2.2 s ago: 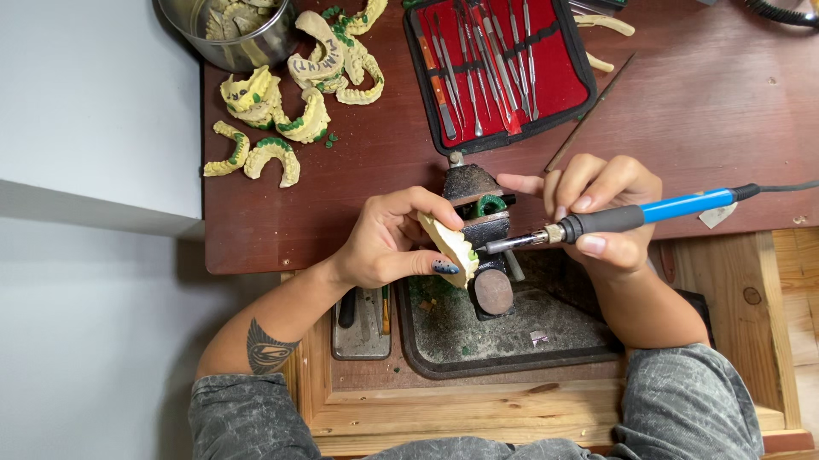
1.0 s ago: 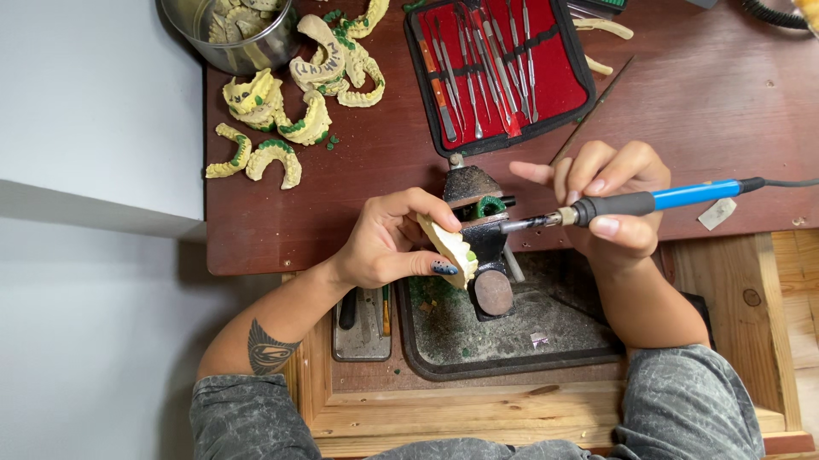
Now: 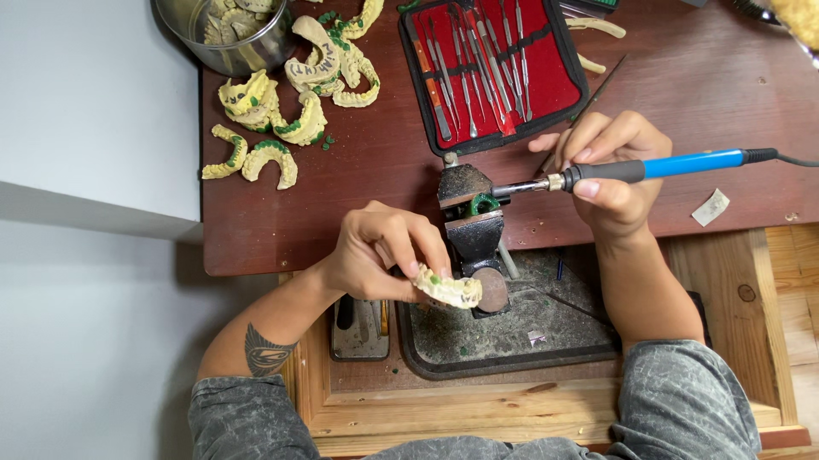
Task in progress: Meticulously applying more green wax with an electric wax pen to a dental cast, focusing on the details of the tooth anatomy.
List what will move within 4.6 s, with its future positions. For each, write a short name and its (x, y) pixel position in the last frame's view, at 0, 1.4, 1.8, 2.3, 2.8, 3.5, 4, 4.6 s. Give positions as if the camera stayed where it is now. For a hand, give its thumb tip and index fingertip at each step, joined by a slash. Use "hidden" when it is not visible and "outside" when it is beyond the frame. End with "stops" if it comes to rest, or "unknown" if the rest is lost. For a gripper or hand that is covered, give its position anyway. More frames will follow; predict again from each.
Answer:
cream dental cast with green wax spot: (448, 290) (432, 257) (457, 269) (457, 268) (433, 252) stops
blue electric wax pen with grey grip: (622, 171) (622, 170) (620, 202) (607, 216) stops
left hand: (432, 303)/(414, 275) (448, 268)/(444, 227) (469, 277)/(446, 240) (469, 275)/(446, 244) (454, 261)/(444, 223) (436, 259)/(431, 218) (440, 264)/(428, 223) (441, 266)/(429, 223)
right hand: (578, 184)/(588, 159) (580, 181)/(588, 158) (588, 219)/(592, 192) (573, 233)/(581, 208) (576, 234)/(583, 206) (572, 237)/(582, 208) stops

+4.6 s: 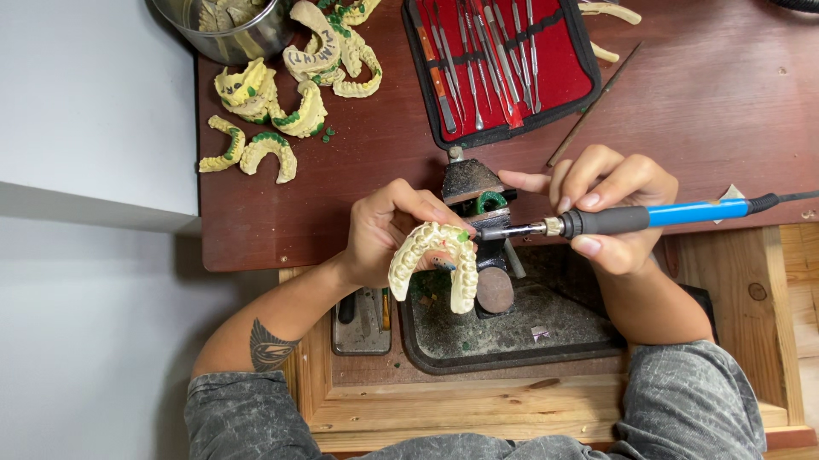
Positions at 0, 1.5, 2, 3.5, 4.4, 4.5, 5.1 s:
blue electric wax pen with grey grip: (618, 218) (618, 217) (619, 221) (609, 229) stops
left hand: (445, 267)/(432, 221) (442, 268)/(435, 222) (444, 263)/(434, 220) (440, 256)/(435, 217) (435, 255)/(435, 216) stops
right hand: (580, 238)/(593, 211) (582, 236)/(592, 207) (583, 241)/(595, 210) (574, 250)/(588, 219) (570, 250)/(586, 223) stops

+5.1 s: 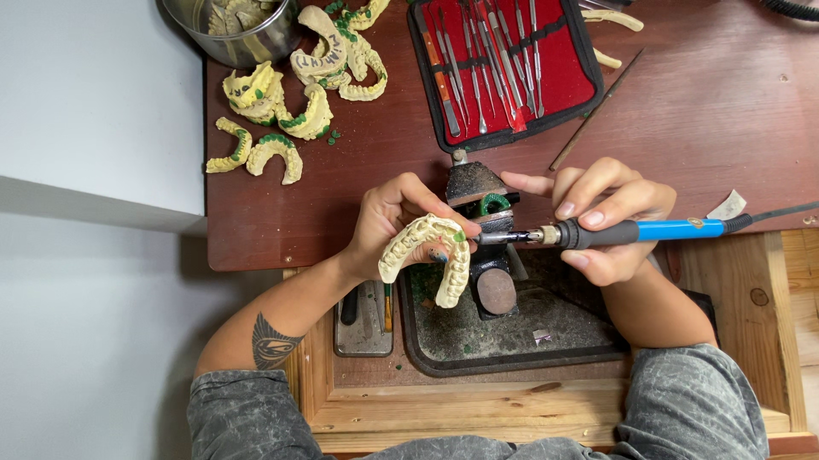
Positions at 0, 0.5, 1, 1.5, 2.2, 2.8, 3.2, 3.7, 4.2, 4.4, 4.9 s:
cream dental cast with green wax spot: (429, 244) (430, 244) (431, 244) (431, 244) (436, 245) (438, 230) (443, 232) (445, 232) (445, 233) (444, 234) (439, 229)
blue electric wax pen with grey grip: (608, 233) (607, 233) (607, 232) (611, 229) (634, 164) (641, 170) (641, 168) (642, 170) (643, 170) (650, 171) (627, 211)
left hand: (439, 254)/(439, 216) (441, 254)/(439, 218) (442, 254)/(440, 216) (442, 255)/(440, 217) (442, 255)/(441, 212) (444, 234)/(452, 175) (451, 240)/(457, 195) (453, 239)/(464, 190) (456, 236)/(468, 198) (455, 236)/(468, 198) (451, 227)/(461, 194)
right hand: (570, 253)/(590, 226) (572, 254)/(591, 227) (572, 254)/(591, 227) (578, 250)/(590, 220) (597, 178)/(609, 148) (591, 193)/(607, 161) (590, 191)/(609, 162) (592, 191)/(610, 162) (591, 193)/(610, 163) (605, 192)/(620, 161) (587, 241)/(603, 202)

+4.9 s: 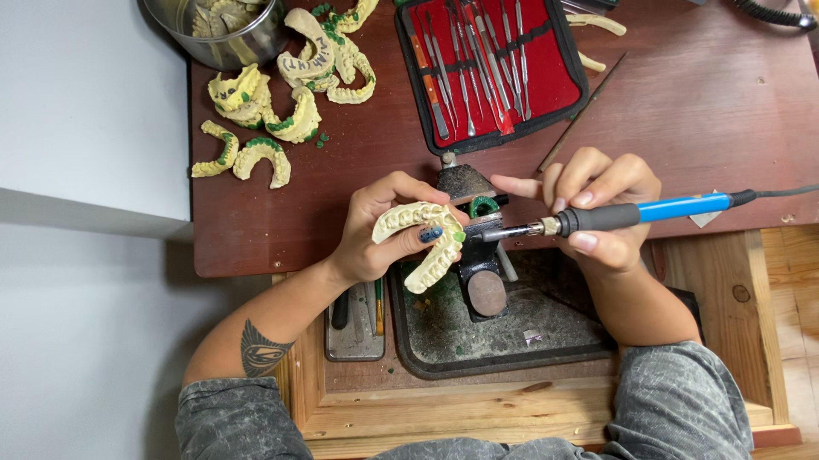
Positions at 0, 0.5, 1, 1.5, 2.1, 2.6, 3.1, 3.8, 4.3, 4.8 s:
blue electric wax pen with grey grip: (612, 216) (608, 217) (609, 216) (607, 216) (607, 217) (608, 216) (628, 196) (625, 182) (624, 181) (636, 185)
right hand: (573, 246)/(589, 207) (565, 249)/(583, 208) (567, 251)/(586, 209) (569, 248)/(587, 206) (566, 249)/(584, 208) (567, 249)/(585, 208) (594, 212)/(603, 184) (583, 196)/(595, 171) (581, 195)/(596, 169) (602, 198)/(612, 171)

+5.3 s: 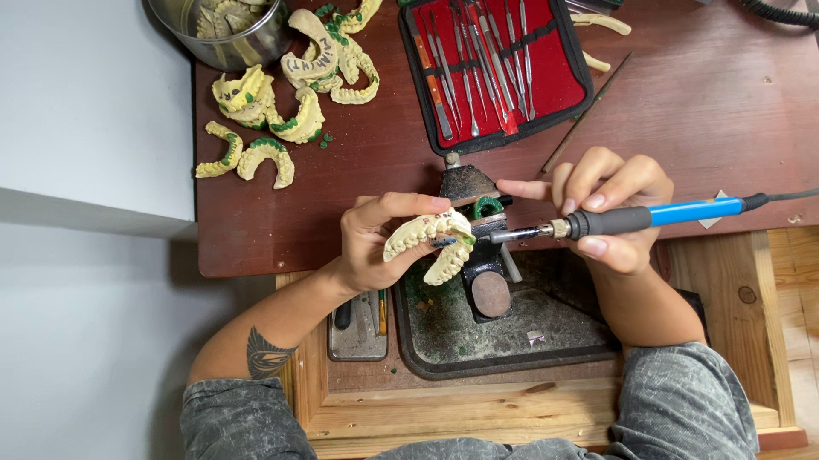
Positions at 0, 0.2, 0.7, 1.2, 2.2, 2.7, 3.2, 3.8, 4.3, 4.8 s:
cream dental cast with green wax spot: (438, 239) (438, 239) (438, 238) (437, 238) (437, 238) (432, 234) (432, 241) (446, 256) (455, 263) (460, 266)
blue electric wax pen with grey grip: (621, 220) (619, 219) (618, 219) (616, 217) (617, 216) (633, 182) (626, 183) (627, 183) (625, 185) (636, 183)
left hand: (445, 242)/(439, 206) (445, 242)/(439, 206) (444, 242)/(440, 206) (444, 244)/(440, 205) (446, 242)/(440, 206) (438, 237)/(439, 203) (436, 249)/(429, 205) (449, 263)/(428, 221) (456, 266)/(435, 239) (461, 271)/(438, 249)
right hand: (587, 241)/(598, 211) (582, 241)/(597, 211) (582, 240)/(596, 210) (580, 237)/(594, 206) (581, 235)/(593, 206) (593, 194)/(605, 170) (584, 196)/(599, 170) (583, 196)/(598, 170) (580, 203)/(599, 171) (594, 203)/(610, 171)

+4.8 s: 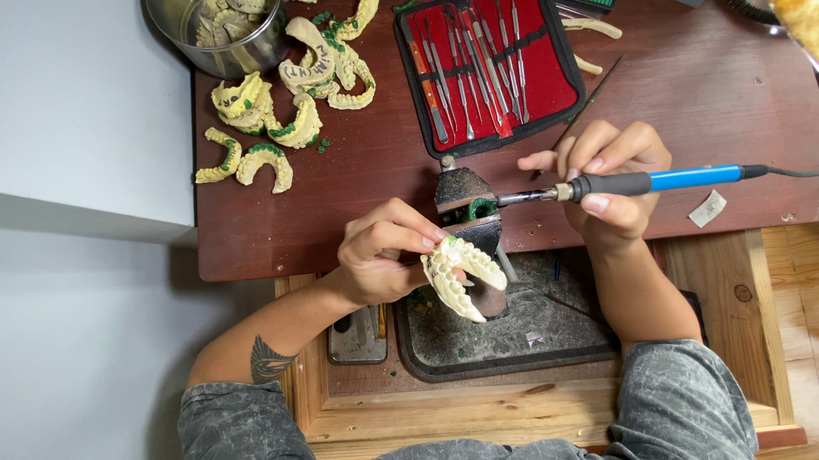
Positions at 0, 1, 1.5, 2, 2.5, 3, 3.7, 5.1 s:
blue electric wax pen with grey grip: (627, 184) (599, 230) (599, 230) (600, 229) (599, 229) (600, 228) (610, 220) (623, 181)
left hand: (457, 272)/(434, 251) (464, 279)/(435, 253) (464, 281)/(435, 253) (458, 282)/(436, 254) (460, 281)/(436, 254) (463, 279)/(436, 254) (462, 280)/(435, 255) (446, 253)/(440, 229)
right hand: (586, 204)/(602, 173) (557, 249)/(571, 219) (554, 249)/(571, 220) (559, 247)/(572, 219) (559, 246)/(571, 218) (560, 245)/(574, 216) (573, 238)/(585, 209) (580, 195)/(592, 168)

